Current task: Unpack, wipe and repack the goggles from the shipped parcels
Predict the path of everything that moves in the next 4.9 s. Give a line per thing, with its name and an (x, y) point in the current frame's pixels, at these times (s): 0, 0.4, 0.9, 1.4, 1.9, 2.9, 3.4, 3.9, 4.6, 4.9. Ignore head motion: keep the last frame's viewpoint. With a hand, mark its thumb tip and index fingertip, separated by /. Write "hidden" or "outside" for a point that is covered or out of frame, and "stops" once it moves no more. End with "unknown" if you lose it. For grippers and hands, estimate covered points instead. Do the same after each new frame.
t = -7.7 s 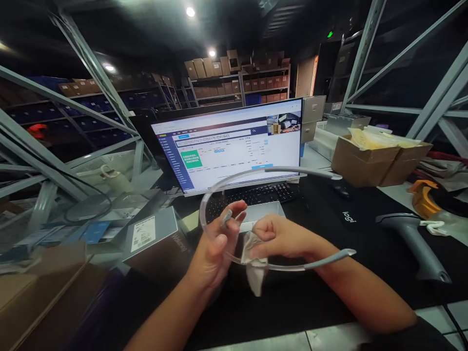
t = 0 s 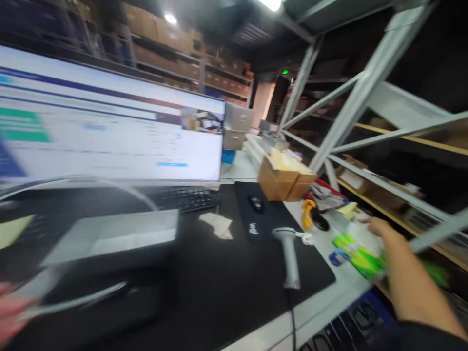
frosted plastic protective sleeve: hidden hidden (92, 330) (57, 349) (130, 302) (111, 273) (97, 282) (144, 223) (148, 231) (151, 225)

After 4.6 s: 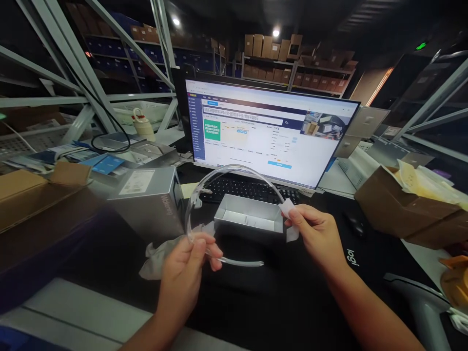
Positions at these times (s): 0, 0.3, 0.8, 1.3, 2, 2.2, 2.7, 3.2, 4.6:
clear safety goggles: (196, 203) (176, 199) (176, 202) (198, 206) (222, 215) (224, 221) (255, 253) (255, 257) (268, 240)
frosted plastic protective sleeve: (289, 219) (293, 216) (290, 227) (294, 223) (310, 271) (300, 254) (290, 255) (294, 264) (250, 256)
left hand: (205, 237)/(211, 241) (194, 240)/(199, 240) (193, 240)/(198, 241) (207, 243)/(211, 244) (219, 247)/(220, 253) (218, 249)/(221, 253) (215, 259)/(225, 256) (212, 260)/(224, 256) (222, 251)/(230, 256)
right hand: (289, 210)/(285, 223) (293, 214)/(289, 226) (293, 215)/(290, 230) (293, 214)/(286, 228) (291, 230)/(292, 236) (294, 236)/(295, 238) (300, 242)/(297, 244) (305, 249)/(302, 253) (299, 240)/(297, 236)

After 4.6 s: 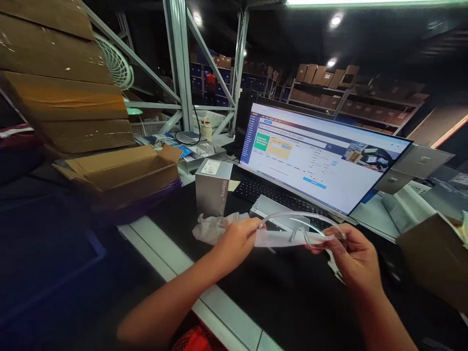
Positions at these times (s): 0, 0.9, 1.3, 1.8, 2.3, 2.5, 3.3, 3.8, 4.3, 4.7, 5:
clear safety goggles: (298, 232) (303, 242) (316, 211) (316, 211) (343, 254) (334, 300) (304, 288) (296, 307) (338, 291) (340, 299) (343, 293)
frosted plastic protective sleeve: (282, 239) (281, 247) (313, 215) (310, 216) (334, 259) (326, 304) (302, 289) (295, 303) (338, 288) (339, 304) (340, 299)
white pouch with blue drawstring: (214, 228) (214, 228) (232, 225) (257, 219) (269, 246) (265, 241) (264, 244) (271, 249) (280, 247) (279, 246) (275, 246)
left hand: (259, 230)/(265, 236) (278, 245)/(269, 236) (241, 217)/(233, 225) (248, 213)/(246, 224) (277, 278)/(269, 258) (267, 268)/(269, 269) (256, 260)/(257, 271) (257, 260)/(259, 269) (259, 248)/(259, 254) (259, 249)/(260, 256) (260, 253)/(262, 262)
right hand: (327, 238)/(325, 236) (331, 249)/(329, 240) (338, 218)/(336, 219) (351, 216)/(344, 218) (385, 276)/(376, 275) (382, 339)/(371, 336) (338, 319)/(334, 317) (333, 344)/(332, 346) (350, 326)/(346, 323) (370, 337)/(369, 336) (370, 323)/(367, 324)

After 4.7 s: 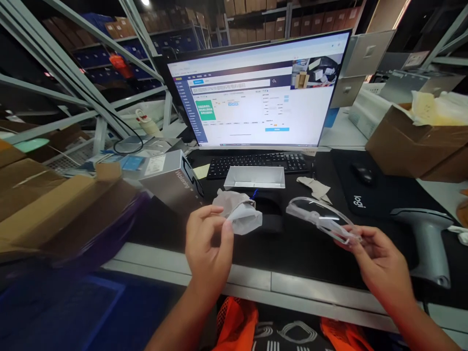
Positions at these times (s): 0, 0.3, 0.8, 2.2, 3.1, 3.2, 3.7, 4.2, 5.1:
clear safety goggles: (320, 220) (324, 214) (321, 226) (321, 226) (321, 226) (321, 226) (321, 226) (319, 225) (266, 224)
frosted plastic protective sleeve: (322, 223) (324, 218) (324, 227) (324, 227) (324, 227) (324, 227) (324, 227) (320, 224) (265, 222)
white pouch with blue drawstring: (238, 212) (234, 213) (230, 213) hidden (233, 206) (233, 205) (233, 206) (235, 204) (215, 208)
small white printed label: hidden hidden hidden hidden (246, 211) (267, 178) hidden hidden hidden
right hand: (346, 236)/(347, 235) (347, 225)/(346, 226) (345, 239)/(332, 227) (257, 230)/(243, 228) (271, 211)/(259, 209) (287, 177)/(280, 177) (286, 169)/(280, 172) (350, 245)/(329, 245) (277, 231)/(271, 234)

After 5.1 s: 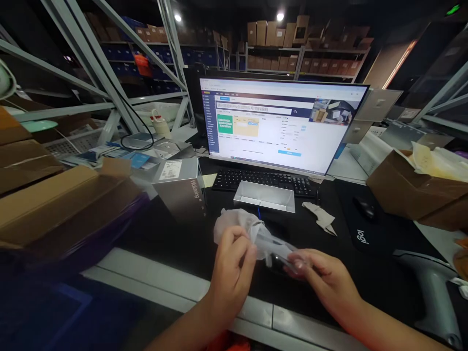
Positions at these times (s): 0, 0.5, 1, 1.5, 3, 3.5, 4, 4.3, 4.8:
clear safety goggles: (278, 251) (251, 246) (227, 242) hidden hidden hidden hidden hidden hidden
white pouch with blue drawstring: (238, 229) (220, 237) (224, 242) (221, 248) (240, 235) (255, 225) (247, 233) (245, 257) (262, 248)
left hand: (250, 247)/(253, 259) (243, 262)/(248, 274) (207, 241)/(215, 253) (226, 274)/(218, 268) (213, 241)/(212, 254) (241, 243)/(243, 233) (237, 276)/(246, 268) (243, 283)/(245, 279) (242, 278)/(236, 266)
right hand: (295, 261)/(286, 263) (244, 243)/(239, 247) (235, 262)/(248, 244) (247, 235)/(237, 239) (323, 243)/(322, 245) (258, 240)/(247, 206) (254, 242)/(247, 225) (259, 262)/(244, 248) (307, 280)/(293, 255)

